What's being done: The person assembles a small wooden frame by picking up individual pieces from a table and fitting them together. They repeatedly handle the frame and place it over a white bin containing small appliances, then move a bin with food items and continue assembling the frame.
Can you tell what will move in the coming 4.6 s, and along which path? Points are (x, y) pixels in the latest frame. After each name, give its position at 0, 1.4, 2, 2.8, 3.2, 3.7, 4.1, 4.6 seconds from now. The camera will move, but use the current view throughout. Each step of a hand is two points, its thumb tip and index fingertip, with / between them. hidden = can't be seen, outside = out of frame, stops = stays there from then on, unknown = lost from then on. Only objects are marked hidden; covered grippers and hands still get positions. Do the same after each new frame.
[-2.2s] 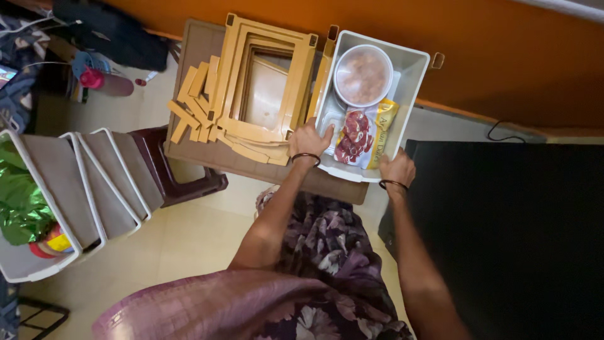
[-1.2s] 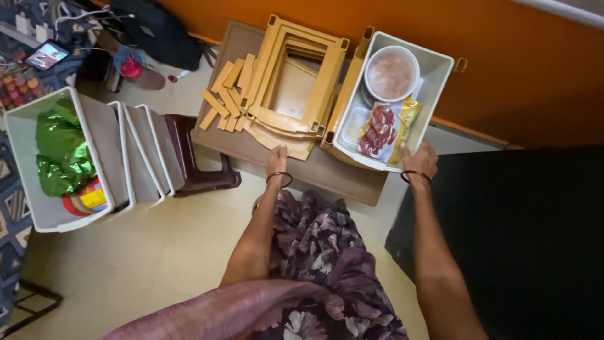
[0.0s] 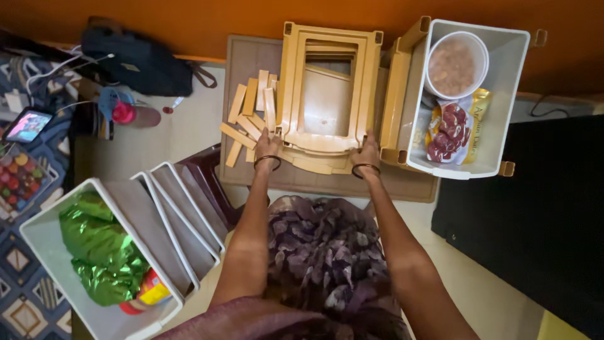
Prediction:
yellow rectangular plastic frame: (328, 89) (329, 108) (402, 149) (560, 223) (565, 252) (594, 272) (592, 257) outside
left hand: (279, 134)/(265, 126) (266, 180)/(257, 156) (320, 234)/(312, 200) (431, 295)/(423, 258) (459, 313)/(443, 271) (529, 290)/(510, 258) (562, 292)/(536, 262) outside/(603, 285)
right hand: (353, 149)/(371, 131) (388, 176)/(394, 158) (470, 223)/(472, 203) outside/(599, 269) outside outside outside/(593, 286) outside

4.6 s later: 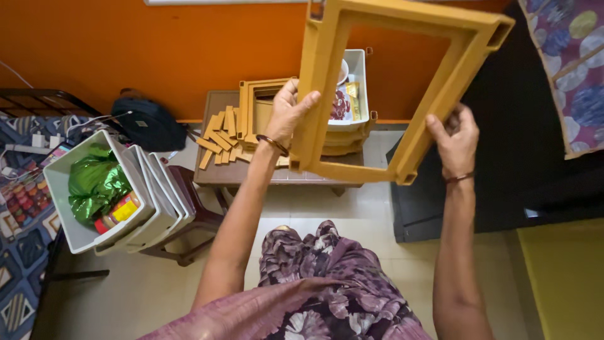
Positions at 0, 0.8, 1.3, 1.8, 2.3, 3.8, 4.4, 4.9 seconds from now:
yellow rectangular plastic frame: (387, 93) (371, 101) (365, 122) (358, 123) (360, 127) (382, 52) (366, 66) (348, 75)
left hand: (316, 95)/(312, 86) (300, 85)/(285, 49) (348, 115)/(341, 95) (368, 112)/(354, 90) (261, 98)/(256, 94) (359, 156)/(350, 131) (315, 163)/(310, 132) (294, 145)/(281, 116)
right hand: (429, 117)/(444, 102) (416, 124)/(433, 106) (412, 141)/(427, 124) (427, 141)/(451, 114) (438, 146)/(467, 120) (436, 127)/(438, 120) (427, 141)/(438, 126) (410, 138)/(412, 133)

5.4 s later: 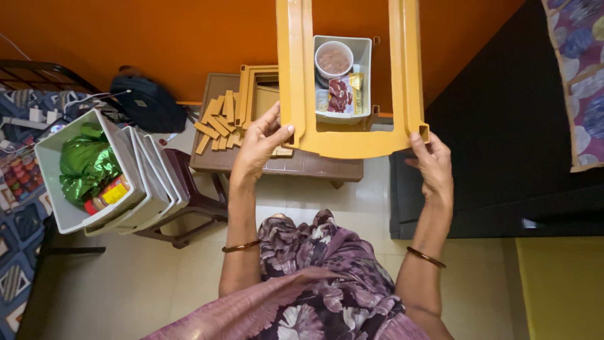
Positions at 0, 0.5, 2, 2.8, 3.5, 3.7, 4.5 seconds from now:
yellow rectangular plastic frame: (351, 66) (337, 86) (341, 86) (355, 84) (346, 88) stops
left hand: (292, 129)/(284, 100) (284, 135)/(279, 113) (291, 130)/(286, 112) (308, 133)/(305, 106) (303, 131)/(302, 109) (302, 132)/(302, 109) (301, 134)/(300, 113)
right hand: (412, 133)/(410, 131) (394, 140)/(390, 139) (378, 137)/(385, 136) (384, 142)/(390, 134) (379, 135)/(384, 130) stops

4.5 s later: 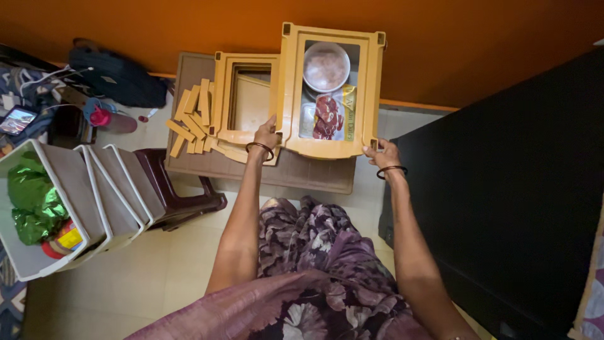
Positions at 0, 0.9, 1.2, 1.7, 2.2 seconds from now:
left hand: (279, 139)/(278, 113) (279, 139)/(278, 113) (282, 135)/(278, 111) (279, 129)/(278, 120) (297, 151)/(291, 132)
right hand: (365, 148)/(369, 141) (365, 149)/(373, 139) (364, 148)/(370, 141) (370, 148)/(390, 134) (311, 164)/(307, 138)

